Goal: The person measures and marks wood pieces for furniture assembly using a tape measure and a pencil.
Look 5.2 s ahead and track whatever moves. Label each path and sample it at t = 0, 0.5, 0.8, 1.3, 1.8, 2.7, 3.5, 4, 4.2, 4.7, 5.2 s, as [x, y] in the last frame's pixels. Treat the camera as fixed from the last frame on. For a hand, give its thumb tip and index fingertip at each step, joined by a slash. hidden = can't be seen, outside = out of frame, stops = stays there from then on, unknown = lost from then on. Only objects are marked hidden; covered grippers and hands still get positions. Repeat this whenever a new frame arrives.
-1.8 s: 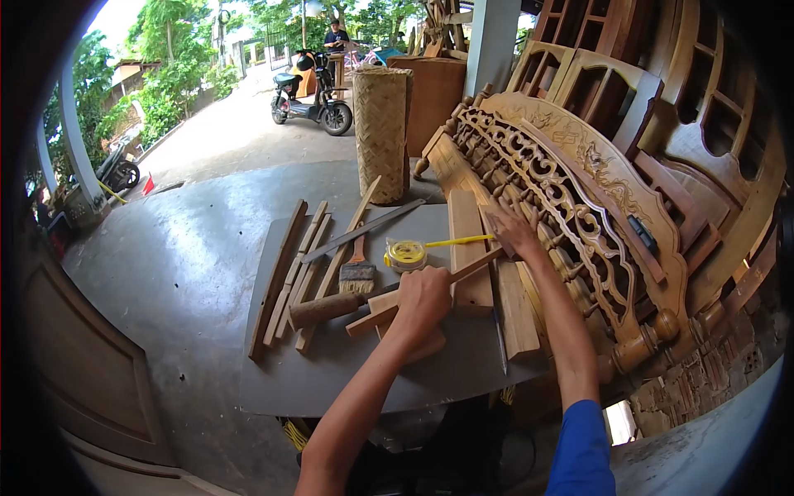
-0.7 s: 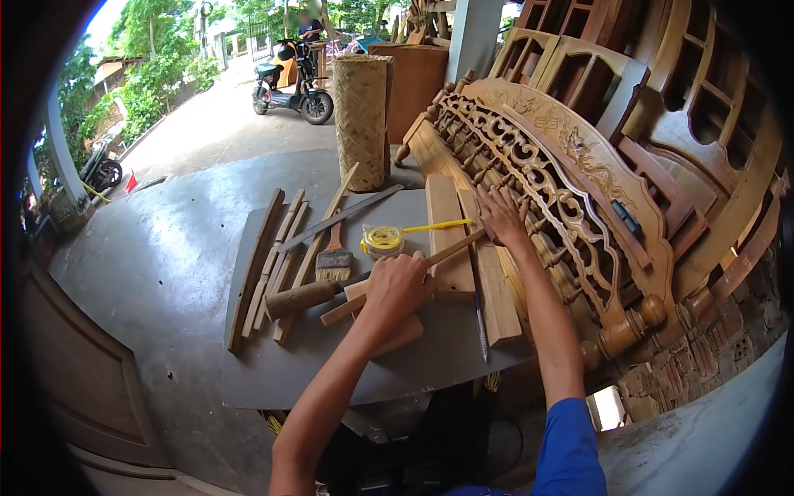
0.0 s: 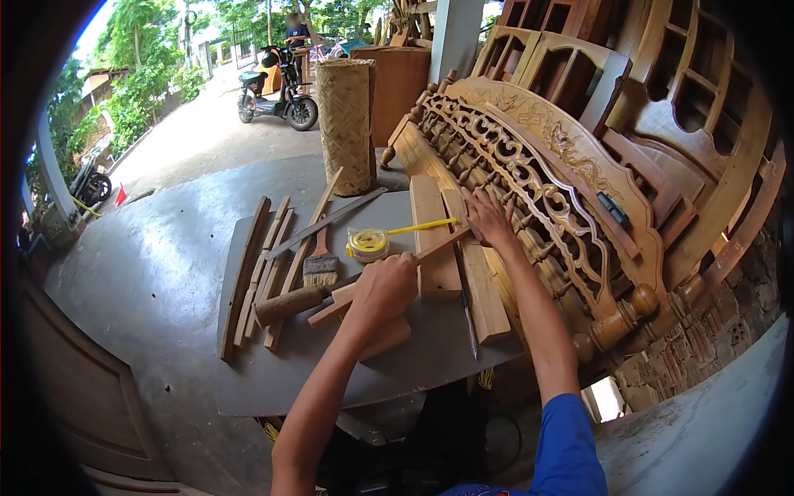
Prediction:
sandpaper pad: [479, 216] [472, 213] [484, 208] [460, 226] [462, 224] [469, 213] [450, 216] [473, 205] stops
left hand: [413, 266]/[405, 271] [416, 263]/[406, 269] [414, 263]/[406, 269] [410, 266]/[408, 272] [410, 265]/[408, 269] [408, 266]/[406, 269] [412, 266]/[412, 268] [417, 265]/[410, 268] [422, 261]/[408, 268] [441, 245]/[414, 272] [412, 268]/[393, 275]
right hand: [468, 206]/[465, 189] [457, 205]/[456, 187] [464, 199]/[463, 182] [442, 226]/[441, 207] [445, 229]/[444, 208] [454, 206]/[453, 188] [433, 212]/[431, 191] [467, 199]/[465, 182] stops

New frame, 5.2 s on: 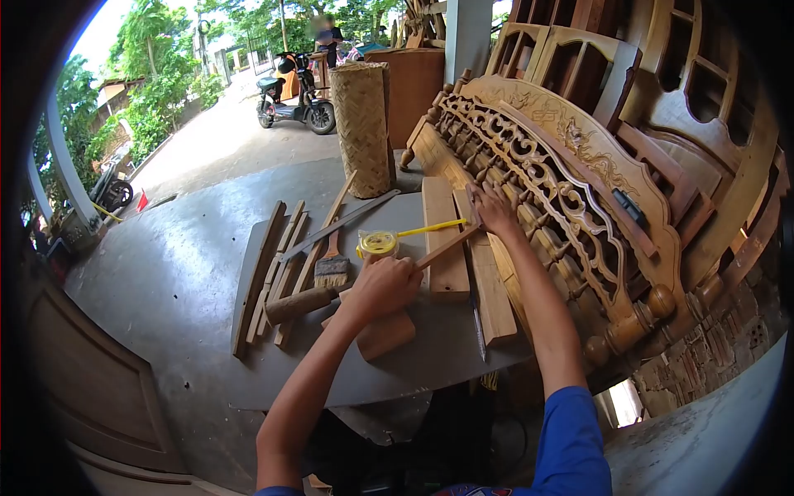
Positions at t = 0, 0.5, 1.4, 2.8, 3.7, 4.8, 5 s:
sandpaper pad: [481, 206] [474, 210] [492, 208] [502, 203] [467, 217] [485, 206] [459, 229]
right hand: [476, 197]/[471, 183] [466, 204]/[465, 188] [473, 197]/[476, 184] [489, 199]/[489, 186] [454, 213]/[450, 198] [476, 198]/[480, 181] [451, 232]/[449, 213]

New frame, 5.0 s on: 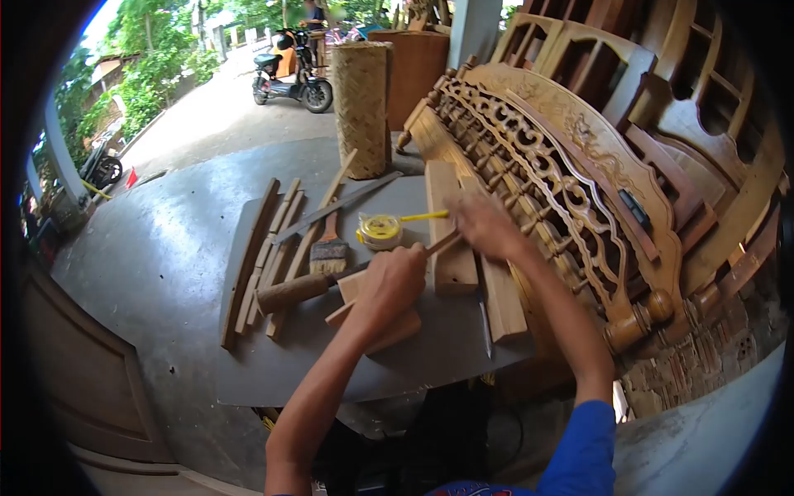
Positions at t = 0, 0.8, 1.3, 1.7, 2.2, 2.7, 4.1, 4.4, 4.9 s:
sandpaper pad: [466, 217] [479, 202] [495, 196] [475, 205] [452, 232] [468, 220] [479, 207] [449, 227] [490, 193]
right hand: [459, 220]/[456, 199] [464, 204]/[462, 186] [481, 185]/[485, 176] [458, 203]/[458, 186] [443, 241]/[434, 215] [464, 225]/[452, 201] [472, 204]/[468, 188] [440, 238]/[430, 209] [475, 188]/[476, 171]

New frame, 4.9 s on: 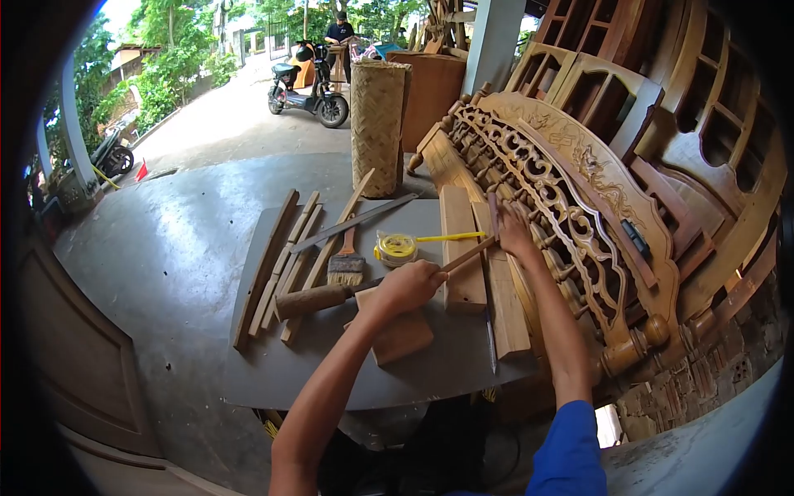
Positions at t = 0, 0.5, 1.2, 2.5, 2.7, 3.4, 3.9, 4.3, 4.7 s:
sandpaper pad: [501, 219] [468, 247] [478, 244] [504, 220] [464, 250] [473, 242] [463, 248] stops
left hand: [445, 276]/[434, 281] [447, 281]/[437, 282] [446, 277]/[438, 283] [450, 281]/[443, 281] [449, 280]/[442, 282] [446, 279]/[442, 279] [448, 281]/[440, 287] [445, 279]/[433, 290] [446, 270]/[444, 266]
right hand: [488, 214]/[488, 198] [461, 252]/[457, 229] [468, 242]/[466, 222] [493, 209]/[491, 201] [458, 254]/[455, 232] [460, 239]/[457, 222] [456, 263]/[453, 237] stops

